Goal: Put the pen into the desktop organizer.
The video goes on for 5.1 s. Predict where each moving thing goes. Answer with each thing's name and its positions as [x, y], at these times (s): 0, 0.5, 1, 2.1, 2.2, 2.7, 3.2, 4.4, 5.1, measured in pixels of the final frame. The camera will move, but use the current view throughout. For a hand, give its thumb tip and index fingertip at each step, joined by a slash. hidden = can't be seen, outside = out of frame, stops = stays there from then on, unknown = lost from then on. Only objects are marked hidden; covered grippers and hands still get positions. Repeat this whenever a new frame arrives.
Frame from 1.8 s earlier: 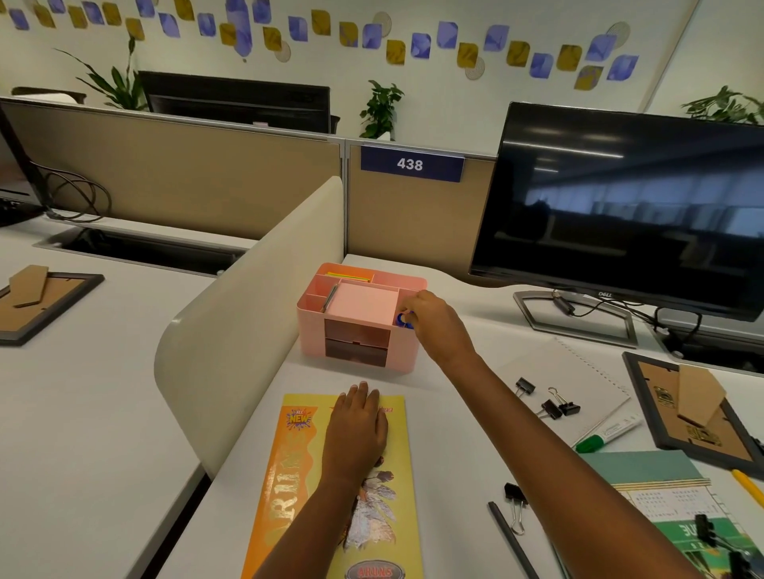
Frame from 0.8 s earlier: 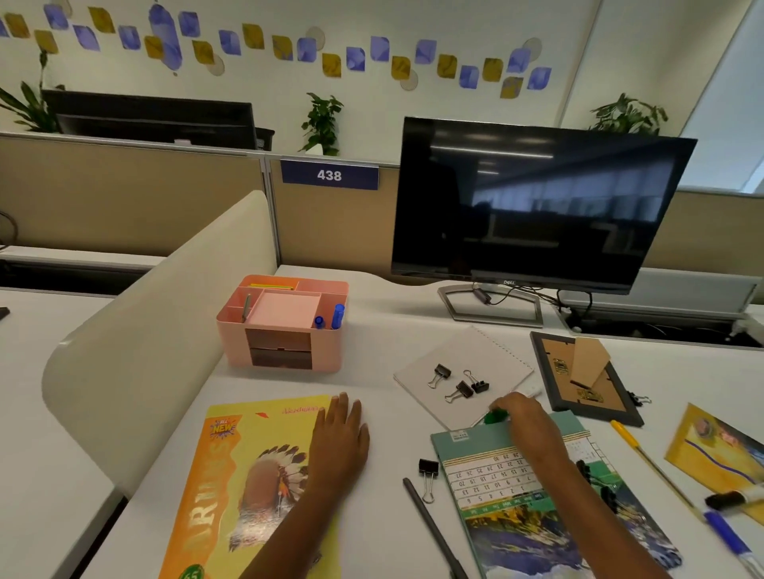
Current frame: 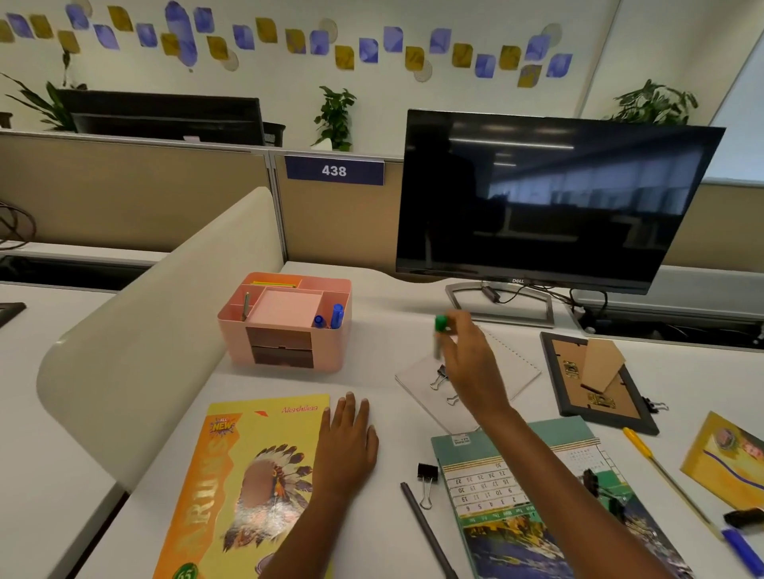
green-capped marker: [441, 333] [342, 284] [337, 320] stops
blue-capped marker: [747, 554] [747, 554] [747, 554] [747, 554] [747, 554] [720, 542] [587, 388] [324, 315] [324, 315]
left hand: [370, 440]/[366, 432] [370, 431]/[367, 432] [369, 430]/[365, 433] [506, 467]/[482, 455] [516, 470]/[487, 456] [506, 480]/[484, 478] [390, 438]/[378, 426] [368, 434]/[359, 447] [398, 468]/[373, 426]
right hand: [440, 331]/[439, 319] [335, 282]/[346, 267] [376, 332]/[374, 321] [656, 504]/[638, 493] [680, 529]/[663, 511] [732, 564]/[723, 526] [589, 388]/[588, 357] [394, 332]/[385, 325] [530, 539]/[514, 530]

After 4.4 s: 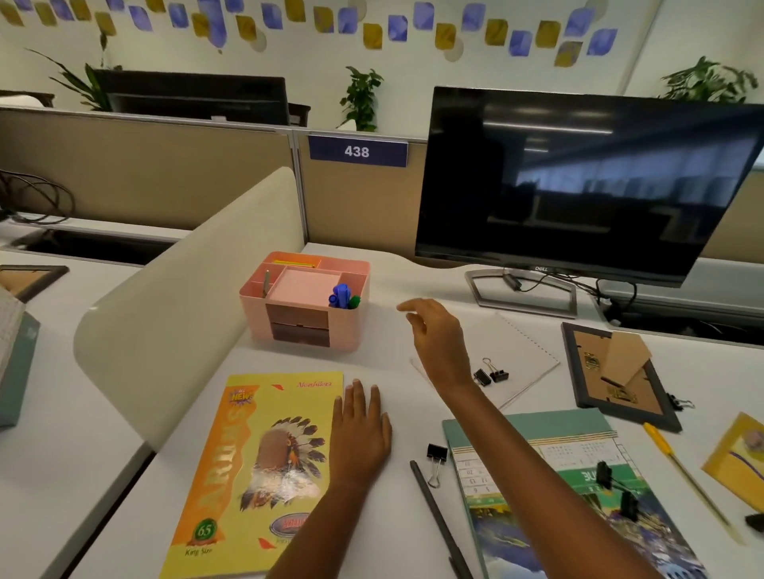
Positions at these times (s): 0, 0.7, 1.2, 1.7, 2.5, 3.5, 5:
red-capped marker: outside outside outside [552, 541] [398, 296] [360, 281] [360, 281]
black-capped marker: [756, 523] [756, 523] [756, 523] [756, 523] [756, 523] [756, 523] [735, 464]
left hand: [380, 412]/[371, 425] [408, 446]/[386, 406] [410, 456]/[392, 424] [408, 462]/[391, 428] [400, 428]/[398, 408] [401, 402]/[412, 383] [482, 415]/[446, 427]
right hand: [410, 313]/[401, 306] [537, 524]/[521, 514] outside [616, 553]/[589, 527] [418, 304]/[422, 286] [455, 348]/[445, 339] outside/[728, 467]

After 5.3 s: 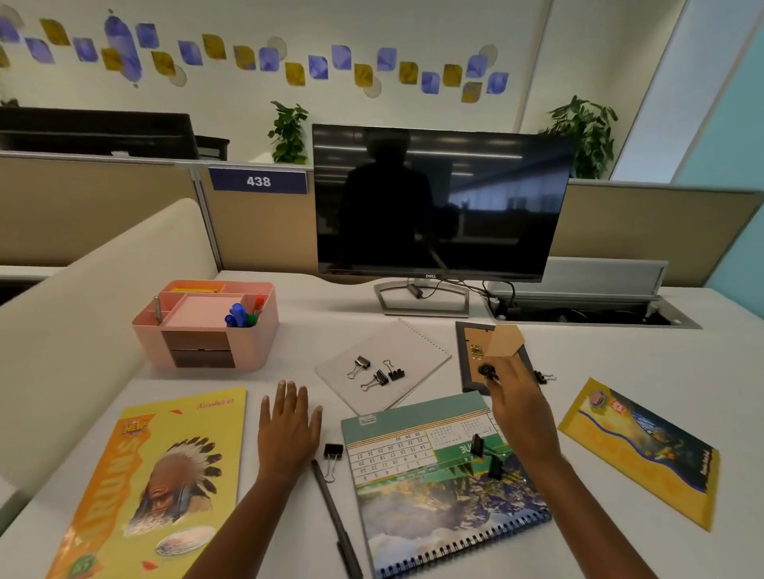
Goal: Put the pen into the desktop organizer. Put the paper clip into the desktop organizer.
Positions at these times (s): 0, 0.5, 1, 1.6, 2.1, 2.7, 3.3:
black-capped marker: [488, 371] [314, 318] [249, 290] [247, 296] stops
dark gray pen: [337, 521] [337, 521] [337, 521] [337, 521] [337, 521] [343, 508] [330, 377]
left hand: [318, 405]/[300, 424] [297, 415]/[296, 402] [300, 431]/[301, 426] [300, 427]/[295, 405] [300, 428]/[299, 421] [287, 415]/[291, 378] [298, 431]/[299, 425]
right hand: [486, 387]/[485, 371] [313, 313]/[312, 296] [247, 281]/[250, 269] [220, 321]/[230, 288] [294, 375]/[287, 372] [309, 478]/[310, 460] [334, 350]/[327, 342]

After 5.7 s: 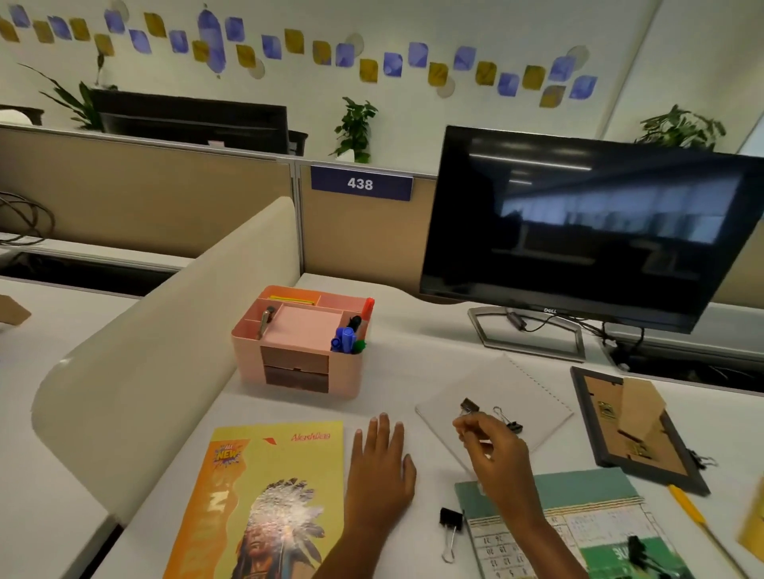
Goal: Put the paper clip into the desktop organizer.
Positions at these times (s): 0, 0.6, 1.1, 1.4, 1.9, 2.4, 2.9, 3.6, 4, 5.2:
red-capped marker: [365, 314] [365, 314] [365, 314] [365, 314] [365, 314] [365, 314] [365, 314] [352, 322] stops
yellow pen: [708, 531] outside [681, 477] [588, 410] [366, 303] [274, 288] [264, 307] stops
left hand: [406, 476]/[400, 474] [412, 483]/[396, 470] [414, 467]/[395, 463] [349, 435]/[333, 458] [309, 432]/[302, 426] [316, 461]/[313, 450] [318, 463]/[316, 452] [315, 461]/[315, 453] [310, 448]/[305, 411] [285, 375]/[303, 373]
right hand: [464, 431]/[453, 426] [694, 548]/[671, 512] [697, 515]/[680, 473] [589, 394]/[586, 355] [380, 295]/[376, 269] [284, 274]/[282, 261] [302, 289]/[298, 275] [352, 318]/[356, 321] [386, 368]/[383, 361] [384, 504]/[371, 495]

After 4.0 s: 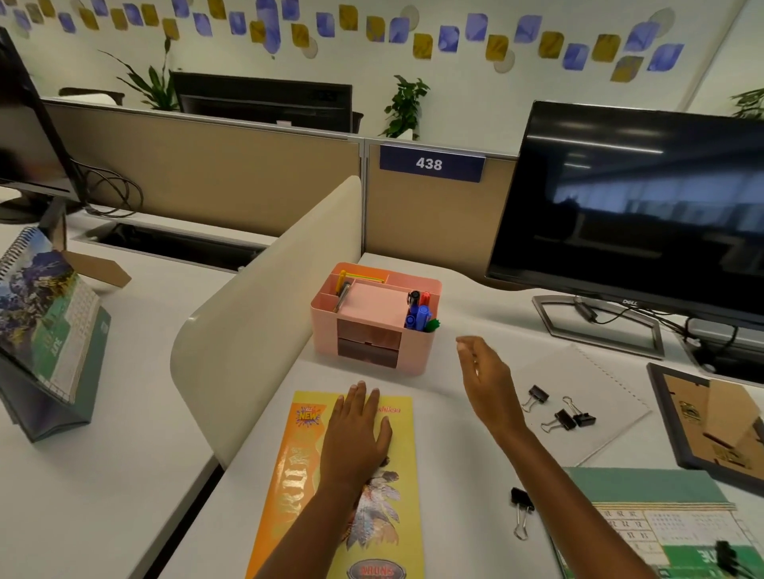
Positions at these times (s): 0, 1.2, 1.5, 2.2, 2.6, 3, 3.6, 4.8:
black binder clip: [522, 506] [522, 506] [522, 506] [512, 501] [506, 499] [421, 367] [372, 344] [372, 344]
pair of black binder clips: [572, 418] [572, 418] [572, 418] [572, 418] [572, 418] [572, 418] [572, 418] [546, 442]
left hand: [386, 417]/[375, 383] [360, 347]/[373, 348] [361, 342]/[374, 339] [359, 373]/[369, 363] [363, 374]/[374, 367] [363, 371]/[374, 365] [362, 372]/[376, 364] [367, 375]/[381, 369]
right hand: [461, 347]/[456, 341] [456, 476]/[441, 467] [455, 476]/[438, 469] [479, 486]/[468, 468] [501, 498]/[506, 480] [418, 370]/[417, 354] [384, 335]/[378, 318] [532, 428]/[537, 423]

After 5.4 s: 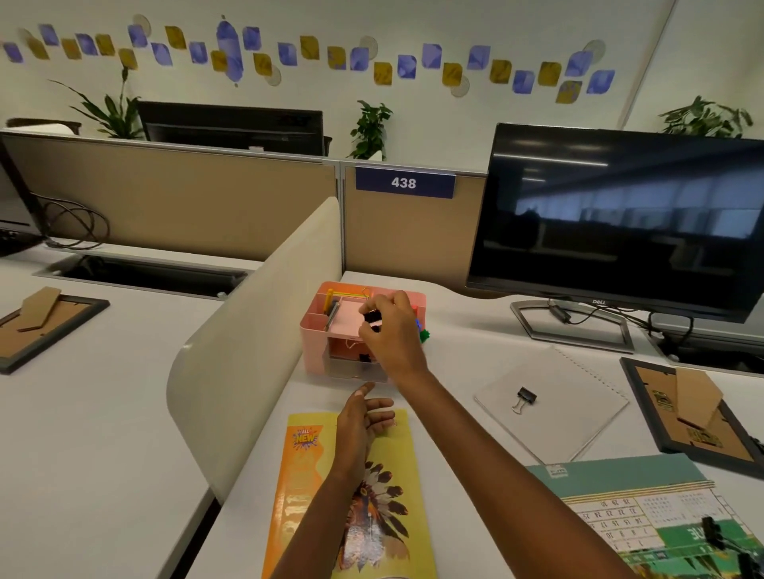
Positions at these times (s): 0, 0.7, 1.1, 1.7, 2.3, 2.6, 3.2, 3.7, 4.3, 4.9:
pair of black binder clips: [371, 320] [380, 351] [380, 351] [380, 351] [380, 351] [380, 351] hidden hidden hidden hidden
black binder clip: [525, 399] [525, 399] [521, 396] [389, 345] hidden hidden hidden hidden hidden hidden
pair of black binder clips: [731, 549] [731, 549] [731, 549] [731, 549] [731, 549] [731, 549] [731, 548] [656, 542] [620, 527] [402, 356]
left hand: [363, 391]/[377, 383] [362, 391]/[375, 383] [361, 392]/[374, 385] [362, 393]/[375, 384] [360, 393]/[376, 386] [384, 402]/[402, 405] [508, 466]/[508, 455] [591, 506]/[594, 491] [596, 497]/[629, 508] [398, 344]/[400, 333]
right hand: [367, 319]/[363, 308] [436, 371]/[426, 375] [510, 396]/[513, 387] [386, 342]/[384, 331] [436, 393]/[425, 393] [535, 455]/[519, 453] [696, 552]/[717, 521] [649, 541]/[645, 507] [604, 514]/[615, 517] [556, 507]/[544, 507]

